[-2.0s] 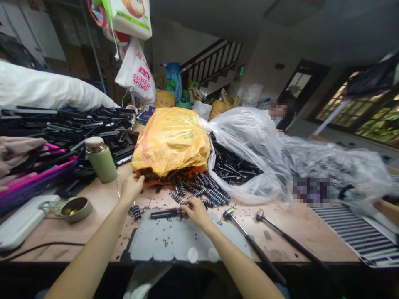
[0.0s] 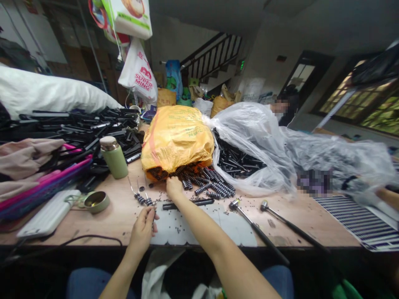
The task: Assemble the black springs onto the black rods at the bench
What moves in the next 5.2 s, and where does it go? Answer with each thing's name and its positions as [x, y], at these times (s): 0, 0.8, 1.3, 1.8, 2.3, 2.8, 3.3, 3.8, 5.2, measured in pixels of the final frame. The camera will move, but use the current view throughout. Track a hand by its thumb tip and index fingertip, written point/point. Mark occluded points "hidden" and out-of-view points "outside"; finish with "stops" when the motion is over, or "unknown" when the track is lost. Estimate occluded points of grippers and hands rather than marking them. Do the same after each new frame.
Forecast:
black ribbed spring: [150, 219] [154, 215] [146, 218] [176, 212] [200, 209] [201, 210] [213, 206] [212, 220] [212, 224]
black plastic rod: hidden hidden hidden hidden hidden hidden [226, 198] [226, 220] [214, 224]
left hand: [156, 210]/[156, 210] [160, 209]/[160, 203] [150, 207]/[153, 205] [183, 210]/[182, 202] [204, 209]/[203, 200] [206, 210]/[204, 203] [222, 207]/[219, 207] [216, 204]/[218, 201] [208, 225]/[218, 220]
right hand: [170, 182]/[167, 182] [164, 210]/[155, 206] [147, 188]/[148, 184] [184, 207]/[180, 203] [210, 215]/[203, 210] [227, 167]/[239, 162] [230, 211]/[226, 195] [219, 239]/[229, 198] [248, 225]/[254, 226]

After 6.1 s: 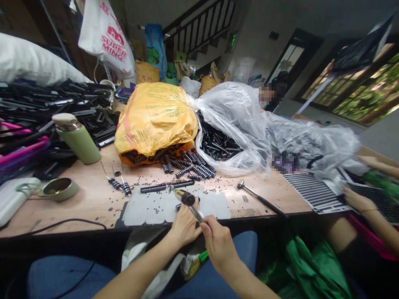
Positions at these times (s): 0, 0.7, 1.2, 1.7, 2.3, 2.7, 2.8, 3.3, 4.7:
black-handled hammer: [204, 223] [227, 200] [232, 201] [232, 201] [232, 201] [232, 201] [232, 201] [232, 201] [218, 217]
black ribbed spring: hidden hidden hidden [173, 187] [181, 195] [179, 202] [180, 204] [184, 207] [190, 204]
black plastic rod: hidden hidden hidden [204, 163] [190, 188] [187, 205] [186, 205] [188, 208] [192, 203]
left hand: [202, 222]/[200, 201] [184, 194]/[183, 187] [177, 158]/[176, 153] [185, 173]/[183, 178] [189, 193]/[188, 194] [184, 186]/[187, 185] [185, 187]/[188, 186] [190, 191]/[193, 196] [195, 216]/[196, 202]
right hand: [205, 222]/[201, 229] [224, 197]/[227, 202] [218, 154]/[220, 154] [208, 166]/[204, 165] [183, 208]/[193, 177] [181, 228]/[190, 184] [180, 228]/[190, 184] [181, 229]/[190, 188] [218, 219]/[216, 230]

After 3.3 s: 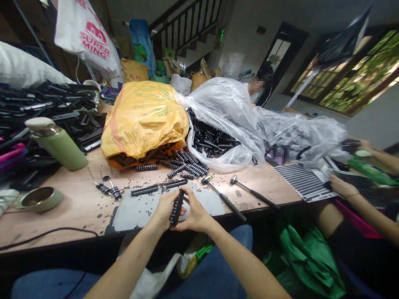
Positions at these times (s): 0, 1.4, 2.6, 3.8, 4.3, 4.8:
black-handled hammer: [224, 199] [210, 215] [222, 201] stops
black ribbed spring: [175, 208] [183, 205] hidden hidden hidden hidden
black ribbed spring: hidden hidden hidden [176, 197] [161, 195] [171, 209]
black plastic rod: hidden hidden hidden [183, 193] [193, 205] [175, 209]
left hand: [181, 192]/[184, 196] [188, 216]/[189, 202] [161, 169]/[162, 164] [180, 203]/[180, 200] [166, 195]/[165, 190] [173, 189]/[178, 193]
right hand: [173, 231]/[180, 189] [210, 218]/[208, 229] [208, 155]/[211, 155] [180, 212]/[179, 180] [189, 219]/[195, 187] [170, 236]/[176, 186]

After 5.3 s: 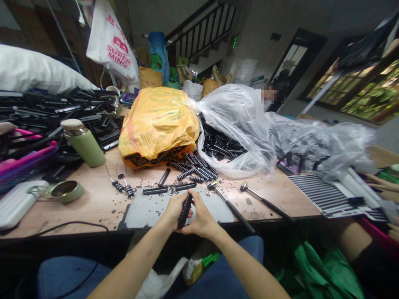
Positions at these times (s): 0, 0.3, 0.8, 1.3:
black-handled hammer: [232, 208] [232, 208] [232, 206] [217, 213]
black ribbed spring: [183, 212] [189, 207] [187, 206] [187, 202]
black plastic rod: [186, 211] [191, 206] [189, 204] [190, 201]
left hand: [189, 192]/[192, 199] [192, 206]/[194, 196] [186, 208]/[192, 202] [195, 216]/[193, 197]
right hand: [180, 231]/[187, 191] [185, 219]/[191, 193] [227, 204]/[228, 205] [217, 214]/[213, 223]

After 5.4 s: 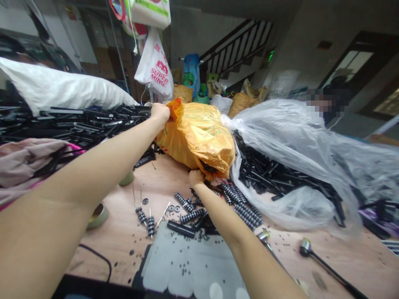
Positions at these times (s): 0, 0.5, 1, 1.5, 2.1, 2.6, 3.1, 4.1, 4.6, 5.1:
yellow plastic sack: [196, 138] [195, 141] [197, 145] stops
black ribbed spring: hidden hidden hidden hidden hidden [211, 278] [216, 256] [211, 259] [201, 259] [216, 269]
black plastic rod: hidden hidden hidden hidden hidden [258, 208] [229, 249] [221, 289] [220, 290] [234, 277]
right hand: [189, 180]/[191, 175] [207, 201]/[200, 202] [184, 203]/[192, 195] [195, 208]/[194, 208] [260, 194]/[259, 191] [256, 226]/[257, 225] [234, 266]/[234, 258] [240, 298]/[236, 267] outside/[211, 298] outside/[241, 256]

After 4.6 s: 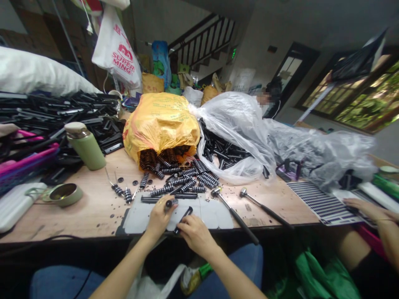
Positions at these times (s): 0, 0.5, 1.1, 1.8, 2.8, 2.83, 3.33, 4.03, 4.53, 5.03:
black-handled hammer: [235, 215] [235, 215] [235, 215] [235, 215] [235, 215] [235, 215] [235, 213] [208, 210] [211, 218] [212, 220]
black ribbed spring: [170, 204] [180, 206] [184, 208] [187, 213] [185, 217] [185, 217] [196, 214] [194, 210] [195, 214] [195, 213]
black plastic rod: [183, 220] [191, 207] [199, 205] [204, 214] [189, 216] [189, 216] [196, 211] [195, 207] [195, 210] [197, 212]
left hand: [175, 204]/[174, 199] [192, 209]/[187, 213] [187, 207]/[189, 202] [188, 217]/[192, 206] [191, 199]/[194, 200] [191, 198]/[194, 200] [191, 218]/[200, 211] [192, 212]/[194, 201] [190, 210]/[192, 205] [192, 219]/[199, 211]
right hand: [183, 230]/[177, 226] [192, 215]/[197, 197] [198, 207]/[199, 199] [196, 227]/[209, 199] [184, 240]/[191, 195] [184, 239]/[191, 195] [214, 213]/[219, 202] [200, 210]/[200, 209] [204, 222]/[204, 217] [206, 222]/[206, 220]

